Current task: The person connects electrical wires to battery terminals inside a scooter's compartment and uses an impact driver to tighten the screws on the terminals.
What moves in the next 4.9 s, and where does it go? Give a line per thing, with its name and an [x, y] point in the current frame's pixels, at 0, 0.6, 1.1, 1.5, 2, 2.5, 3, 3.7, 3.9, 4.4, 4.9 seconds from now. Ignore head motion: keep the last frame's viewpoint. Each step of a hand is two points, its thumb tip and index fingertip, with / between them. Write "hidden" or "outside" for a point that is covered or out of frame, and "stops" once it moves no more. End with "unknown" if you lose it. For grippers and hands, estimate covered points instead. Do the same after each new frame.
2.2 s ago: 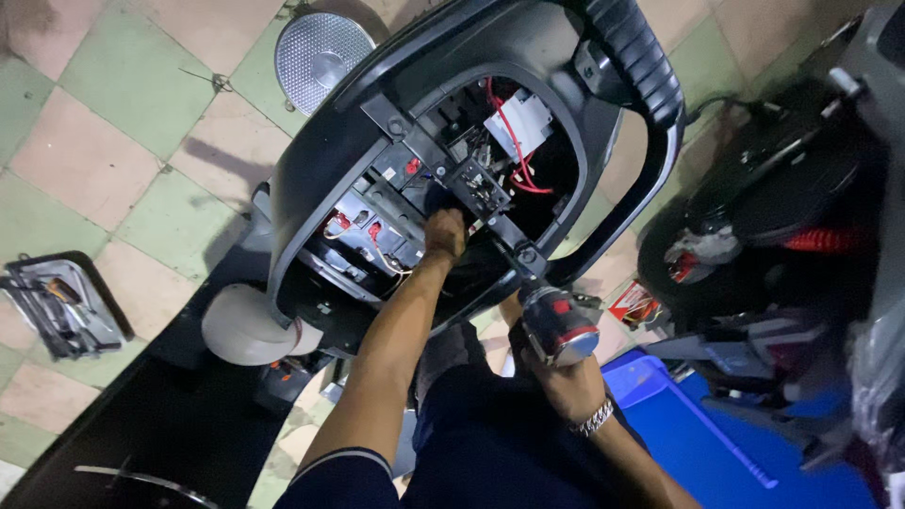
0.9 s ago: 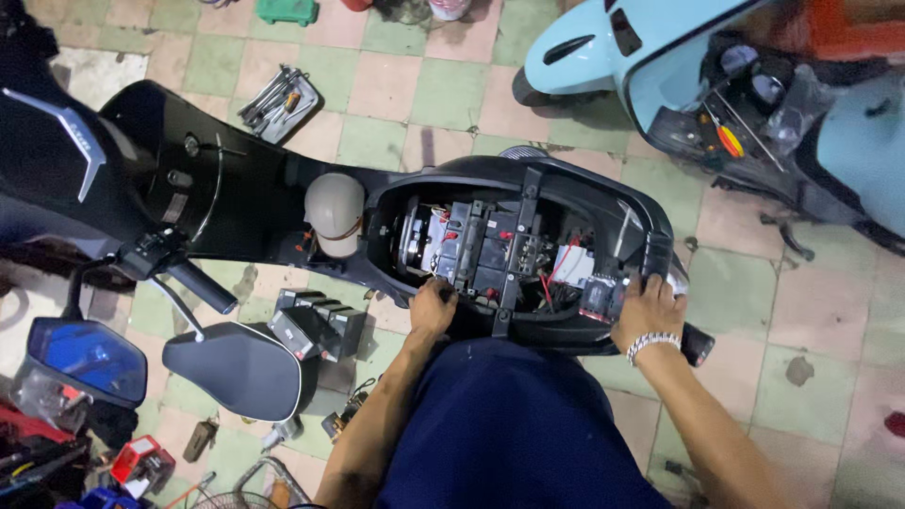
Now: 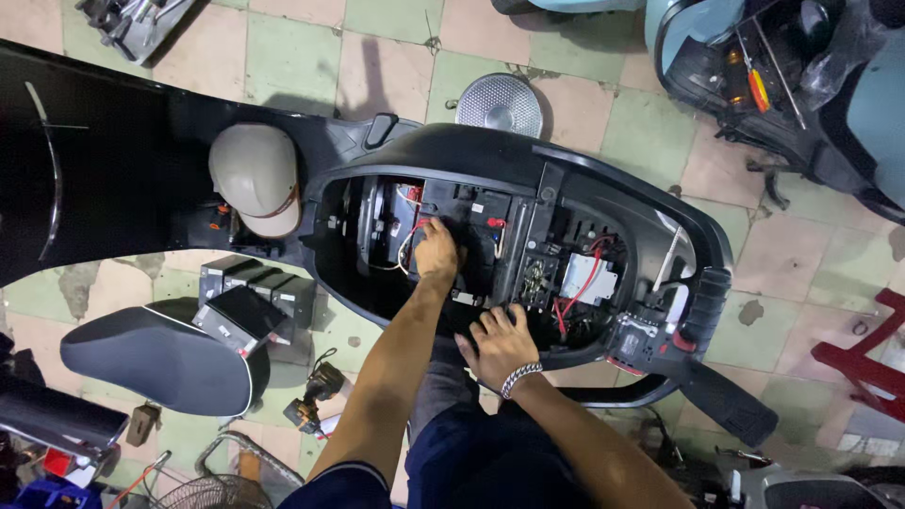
left hand: [466, 251]/[433, 223] [480, 249]/[443, 219] [480, 253]/[456, 224] [475, 251]/[456, 224] [487, 249]/[456, 221] [485, 249]/[454, 220] [336, 267]/[336, 270] [320, 227]/[313, 231] [320, 223]/[310, 227] [305, 189]/[297, 183] [328, 221]/[316, 204]
right hand: [459, 340]/[477, 330] [457, 339]/[474, 328] [460, 341]/[476, 329] [459, 339]/[476, 327] [459, 336]/[477, 322] [459, 336]/[478, 322] [422, 319]/[428, 303] [280, 167]/[303, 154] [287, 172]/[310, 160] [282, 177]/[307, 167] [341, 219]/[341, 209]

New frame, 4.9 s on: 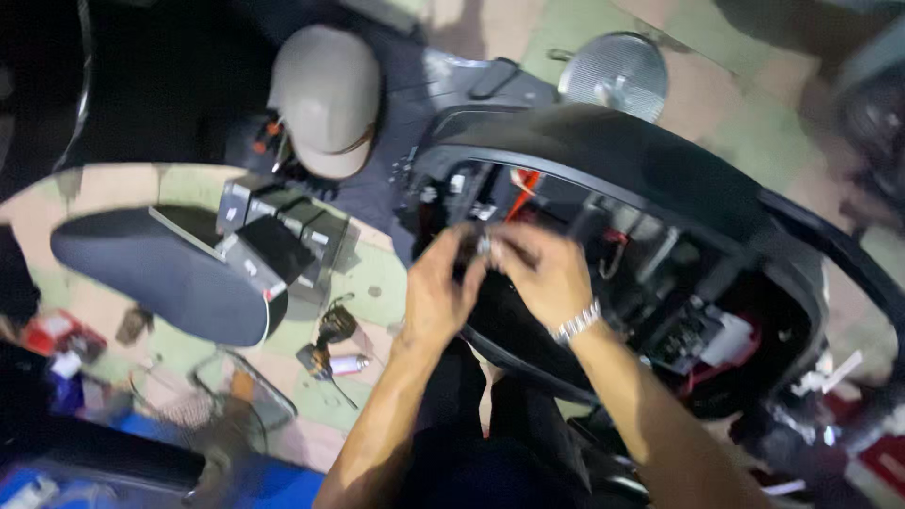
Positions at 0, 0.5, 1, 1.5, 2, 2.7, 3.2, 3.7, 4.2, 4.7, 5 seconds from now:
small metal bolt: [482, 245] [621, 248] [621, 199] [621, 196] hidden hidden hidden hidden [642, 236] stops
small metal bolt: hidden [577, 270] hidden hidden hidden hidden hidden hidden [574, 288] [536, 287] [535, 291]
left hand: [486, 254]/[474, 228] [597, 245]/[599, 230] [608, 198]/[602, 191] [606, 193]/[585, 191] [574, 183]/[574, 180] [588, 183]/[591, 182] [586, 182]/[587, 178] [595, 189]/[600, 182] [571, 290]/[572, 278] [517, 291]/[538, 286] [519, 296]/[533, 296]
right hand: [497, 250]/[494, 232] [580, 272]/[571, 263] [578, 266]/[575, 253] [565, 269]/[573, 250] [564, 265]/[579, 244] [564, 254]/[576, 244] [563, 256]/[574, 247] [582, 251]/[582, 244] [570, 303]/[578, 292] [527, 392]/[547, 358] [525, 390]/[547, 358]

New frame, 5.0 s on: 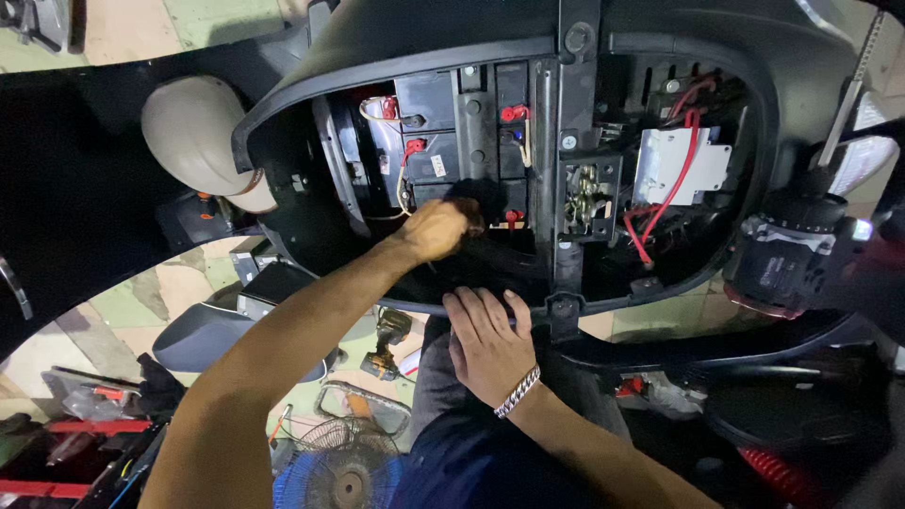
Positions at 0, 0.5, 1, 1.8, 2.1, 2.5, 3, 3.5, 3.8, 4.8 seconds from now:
small metal bolt: [474, 223] [479, 224] [481, 227] [493, 226] hidden hidden hidden hidden hidden hidden
left hand: [460, 238]/[477, 229] [468, 247]/[475, 239] [472, 253]/[476, 241] [490, 215]/[473, 195] [485, 204]/[473, 197] [490, 205]/[470, 196] [488, 213]/[463, 197] [488, 210]/[467, 198] [487, 211]/[465, 196] [496, 213]/[472, 194]
right hand: [455, 336]/[450, 294] [455, 330]/[450, 290] [456, 324]/[450, 288] [511, 254]/[517, 245] [501, 245]/[519, 231] [514, 238]/[517, 238] [505, 241]/[508, 244] [499, 238]/[502, 239] [509, 241]/[512, 240] [517, 242]/[527, 236]

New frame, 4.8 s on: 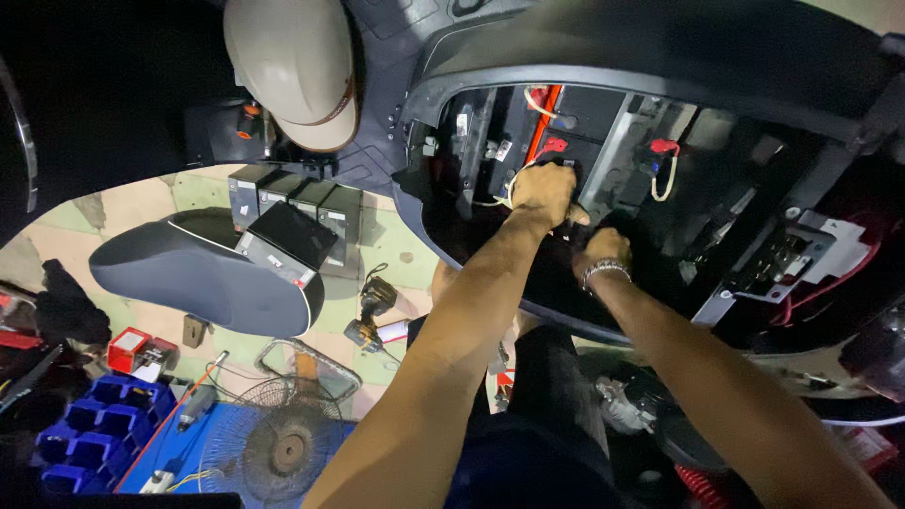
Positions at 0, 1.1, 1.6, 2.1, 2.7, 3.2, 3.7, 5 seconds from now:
left hand: [580, 223]/[558, 195] [581, 222]/[559, 194] [581, 219]/[560, 193] [577, 209]/[562, 190] [579, 219]/[561, 192] [564, 200]/[566, 184] [625, 153]/[606, 145] [571, 218]/[546, 192]
right hand: [581, 255]/[591, 251] [576, 249]/[579, 256] [585, 252]/[585, 256] [587, 257]/[591, 254] [590, 255]/[593, 252] [588, 254]/[594, 261] [583, 255]/[586, 261] [567, 239]/[590, 234]

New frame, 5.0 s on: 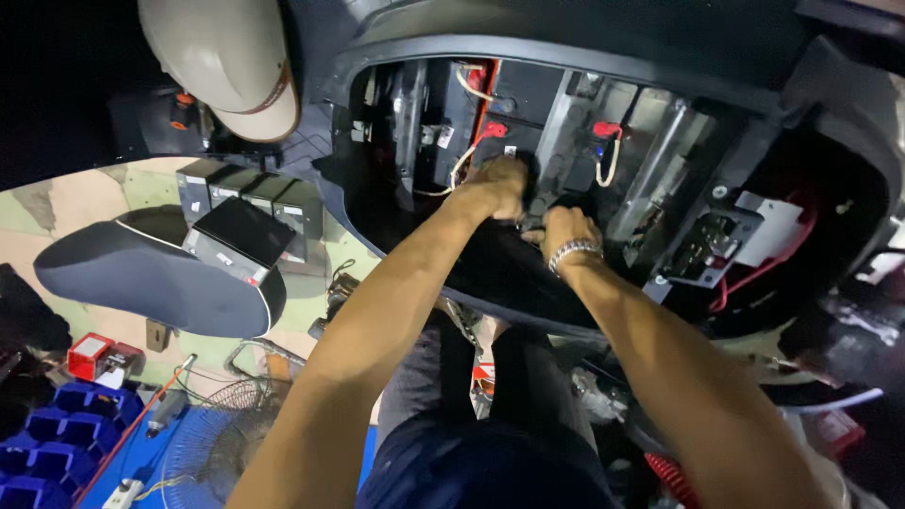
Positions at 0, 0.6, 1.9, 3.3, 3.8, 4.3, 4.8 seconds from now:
orange and black impact driver: [339, 294] [339, 294] [339, 294] [339, 294] [339, 294] [339, 294] [385, 311]
left hand: [527, 214]/[503, 189] [539, 238]/[522, 226] [528, 225]/[518, 219] [542, 209]/[542, 212] [394, 432]/[384, 422] [411, 368]/[410, 364] [392, 327]/[369, 333]
right hand: [524, 235]/[548, 230] [540, 215]/[551, 224] [550, 211]/[556, 198] [550, 199]/[561, 183] [392, 417]/[380, 397] [418, 397]/[420, 380] [405, 373]/[407, 358]

